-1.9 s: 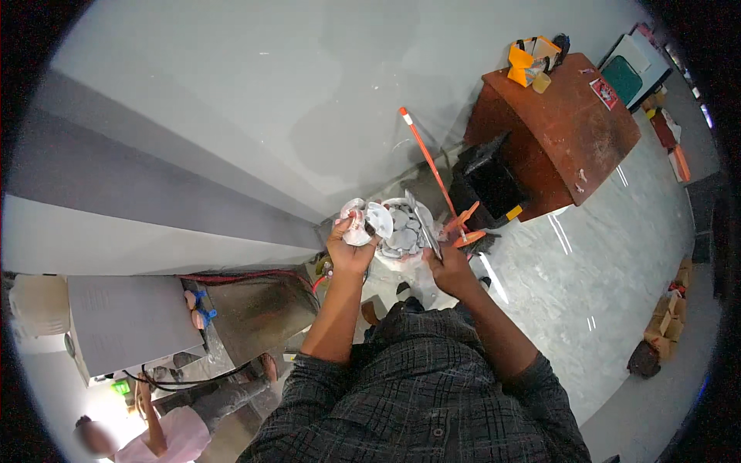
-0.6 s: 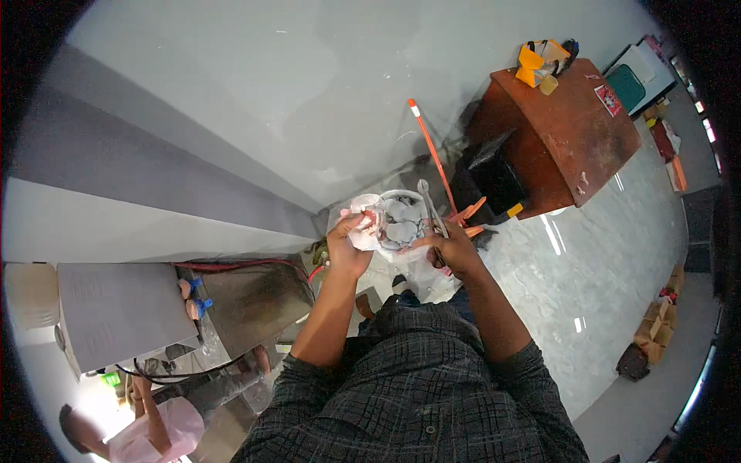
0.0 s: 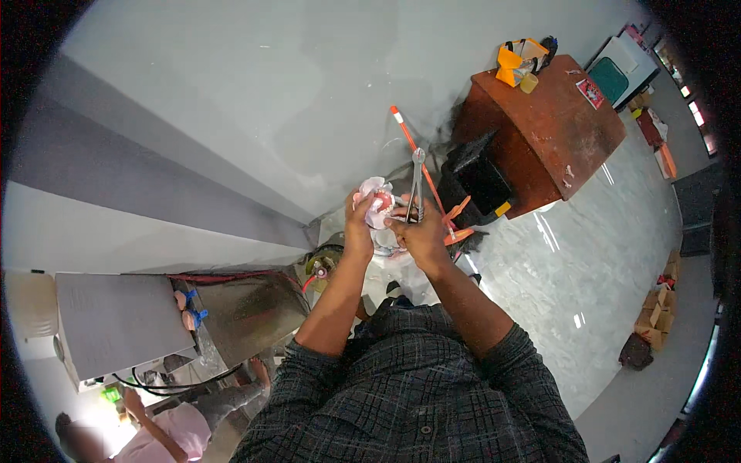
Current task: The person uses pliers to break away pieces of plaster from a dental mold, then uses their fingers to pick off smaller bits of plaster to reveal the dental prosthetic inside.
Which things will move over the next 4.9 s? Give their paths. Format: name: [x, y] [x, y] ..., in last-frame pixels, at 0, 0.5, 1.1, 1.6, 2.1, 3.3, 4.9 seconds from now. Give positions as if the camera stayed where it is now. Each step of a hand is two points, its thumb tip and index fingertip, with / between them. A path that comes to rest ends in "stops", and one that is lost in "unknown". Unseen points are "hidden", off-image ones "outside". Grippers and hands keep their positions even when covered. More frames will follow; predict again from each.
metal pliers: [416, 185] [406, 180] [400, 265] [409, 246] [410, 243] [401, 254] [416, 168]
plaster dental mold with pink denture: [376, 203] [372, 215] [349, 202] [377, 201] [387, 199] [375, 215] [389, 214]
left hand: [363, 196]/[369, 187] [334, 202]/[366, 183] [323, 192]/[346, 180] [345, 188]/[385, 183] [369, 193]/[393, 183] [362, 209]/[376, 202] [367, 204]/[394, 192]
right hand: [388, 220]/[401, 199] [395, 222]/[398, 199] [419, 288]/[404, 272] [427, 275]/[411, 253] [430, 258]/[411, 243] [405, 275]/[404, 281] [411, 196]/[413, 186]

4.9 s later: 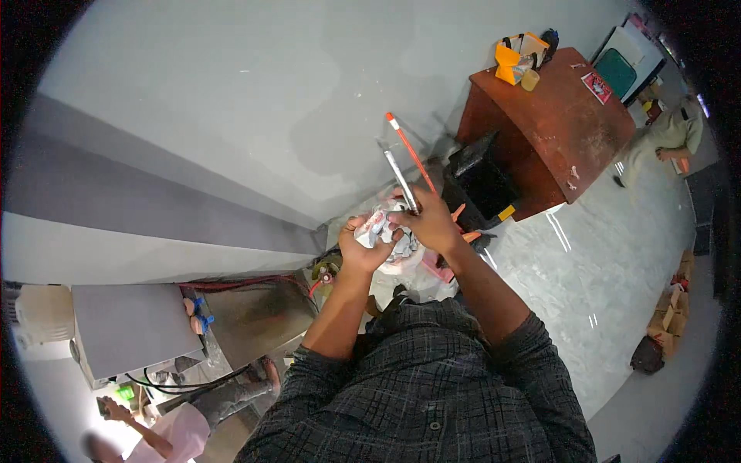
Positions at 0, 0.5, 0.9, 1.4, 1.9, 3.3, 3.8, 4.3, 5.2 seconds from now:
metal pliers: [401, 181] [397, 176] [404, 186] [406, 183] [406, 193] [386, 270] [381, 268] [386, 253] [408, 207]
plaster dental mold with pink denture: [375, 228] [374, 215] [376, 214] [355, 218] [346, 215] [358, 230] [355, 229] [360, 221] [381, 241]
left hand: [355, 218]/[381, 205] [355, 199]/[379, 201] [382, 216]/[380, 208] [343, 217]/[357, 208] [312, 215]/[348, 204] [333, 216]/[367, 210] [334, 217]/[360, 214] [339, 208]/[367, 209] [348, 209]/[383, 228]
right hand: [396, 210]/[399, 199] [390, 208]/[398, 205] [396, 207]/[406, 217] [403, 213]/[414, 225] [401, 222]/[401, 228] [403, 285]/[388, 270] [389, 301]/[381, 295] [392, 277]/[399, 274] [405, 235]/[405, 245]

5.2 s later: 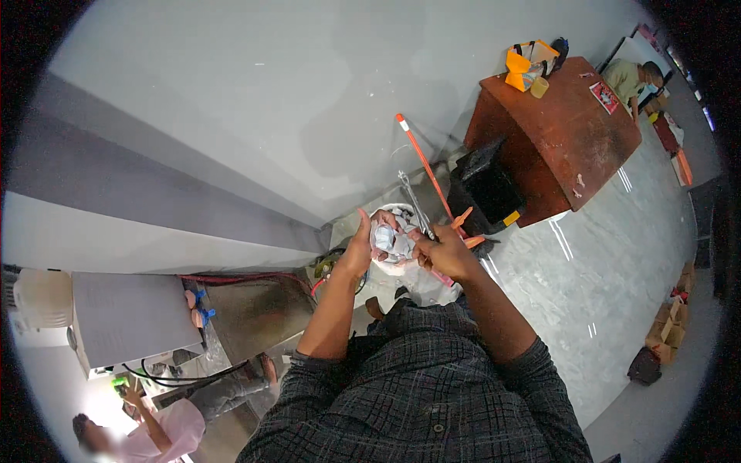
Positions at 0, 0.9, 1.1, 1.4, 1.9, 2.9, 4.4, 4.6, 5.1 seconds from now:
metal pliers: [417, 207] [387, 232] [391, 241] [414, 252] [402, 267] [394, 268] [421, 260] [404, 263] [400, 265]
plaster dental mold with pink denture: [389, 240] [385, 230] [382, 239] [364, 225] [370, 232] [364, 234] [370, 209] [372, 218] [373, 226]
left hand: [357, 207]/[391, 227] [365, 212]/[390, 210] [358, 214]/[393, 212] [341, 205]/[378, 197] [360, 211]/[388, 208] [355, 216]/[375, 215] [348, 197]/[369, 195] [345, 197]/[365, 204] [358, 203]/[369, 216]
right hand: [413, 235]/[413, 245] [397, 248]/[401, 223] [403, 255]/[401, 232] [418, 271]/[411, 247] [414, 275]/[404, 268] [399, 295]/[391, 280] [422, 274]/[415, 262] [409, 285]/[400, 274] [407, 280]/[393, 268]

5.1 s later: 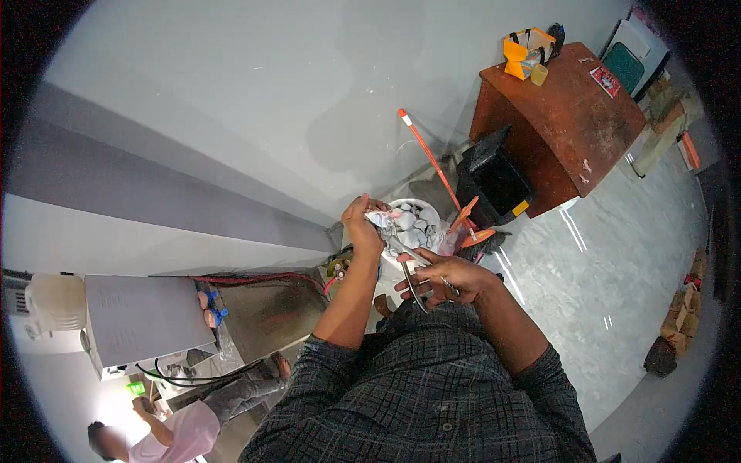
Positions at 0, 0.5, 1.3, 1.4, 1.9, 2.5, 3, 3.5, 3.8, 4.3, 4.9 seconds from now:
metal pliers: [406, 256] [404, 248] [399, 243] [400, 246] [430, 233] [413, 248] [418, 256] [419, 257] [422, 263] [416, 268] [399, 272]
plaster dental mold with pink denture: [379, 219] [380, 219] [370, 217] [372, 219] [372, 208] [376, 214] [378, 226] [382, 231] [375, 227] [374, 232] [366, 236]
left hand: [363, 196]/[374, 209] [365, 203]/[373, 214] [338, 202]/[356, 215] [341, 202]/[360, 216] [352, 201]/[368, 194] [363, 199]/[379, 193] [359, 207]/[386, 200] [367, 210]/[386, 206] [371, 241]/[380, 208] [349, 226]/[384, 213] [352, 230]/[379, 222]
right hand: [414, 270]/[400, 259] [403, 271]/[407, 264] [401, 266]/[404, 256] [404, 265]/[407, 254] [423, 256]/[426, 234] [435, 289]/[421, 265] [443, 294]/[417, 261] [446, 296]/[421, 263] [449, 300]/[427, 273] [456, 296]/[420, 263] [442, 289]/[404, 277]

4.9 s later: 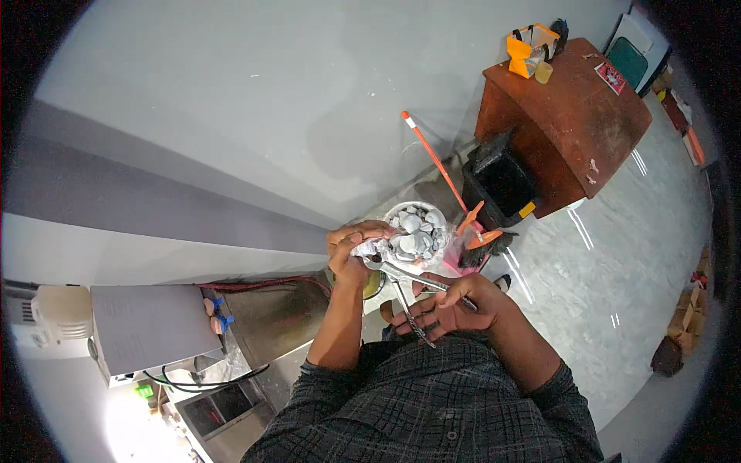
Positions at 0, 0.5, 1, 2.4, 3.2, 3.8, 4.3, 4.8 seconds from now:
metal pliers: [403, 284] [404, 278] [427, 266] [417, 269] [432, 252] [422, 206] [420, 248] [408, 273]
plaster dental mold with pink denture: [369, 247] [375, 244] [347, 220] [377, 248] [378, 219] [393, 222] [359, 231] [371, 235]
left hand: [355, 241]/[382, 232] [365, 232]/[381, 229] [328, 211]/[348, 194] [374, 232]/[392, 244] [379, 216]/[378, 207] [383, 227]/[396, 208] [324, 221]/[367, 202] [341, 249]/[383, 214]
right hand: [446, 302]/[408, 288] [424, 298]/[408, 290] [437, 297]/[429, 278] [430, 298]/[429, 276] [436, 267]/[438, 253] [416, 246]/[423, 221] [426, 276]/[420, 260] [425, 308]/[406, 286]

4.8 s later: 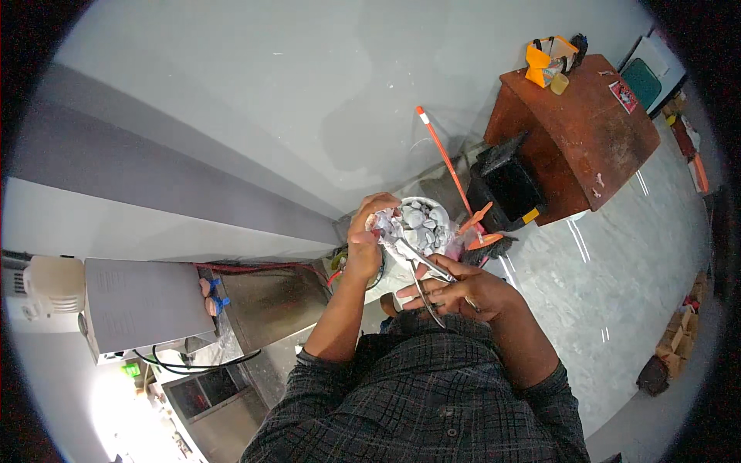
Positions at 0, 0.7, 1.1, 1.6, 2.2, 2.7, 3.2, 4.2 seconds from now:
metal pliers: [418, 265] [417, 267] [422, 264] [430, 264] [427, 276] [428, 277] [431, 274] [440, 259]
plaster dental mold with pink denture: [383, 225] [385, 227] [388, 229] [377, 224] [377, 248] [379, 252] [389, 240] [395, 235]
left hand: [353, 236]/[396, 205] [379, 240]/[394, 205] [384, 241]/[394, 210] [342, 225]/[390, 199] [389, 274]/[403, 228] [391, 263]/[399, 223] [378, 237]/[388, 207] [361, 210]/[410, 209]
right hand: [432, 302]/[414, 278] [427, 290]/[417, 272] [432, 290]/[429, 280] [437, 298]/[428, 281] [445, 304]/[436, 299] [445, 307]/[443, 303] [441, 311]/[434, 297] [446, 296]/[445, 286]

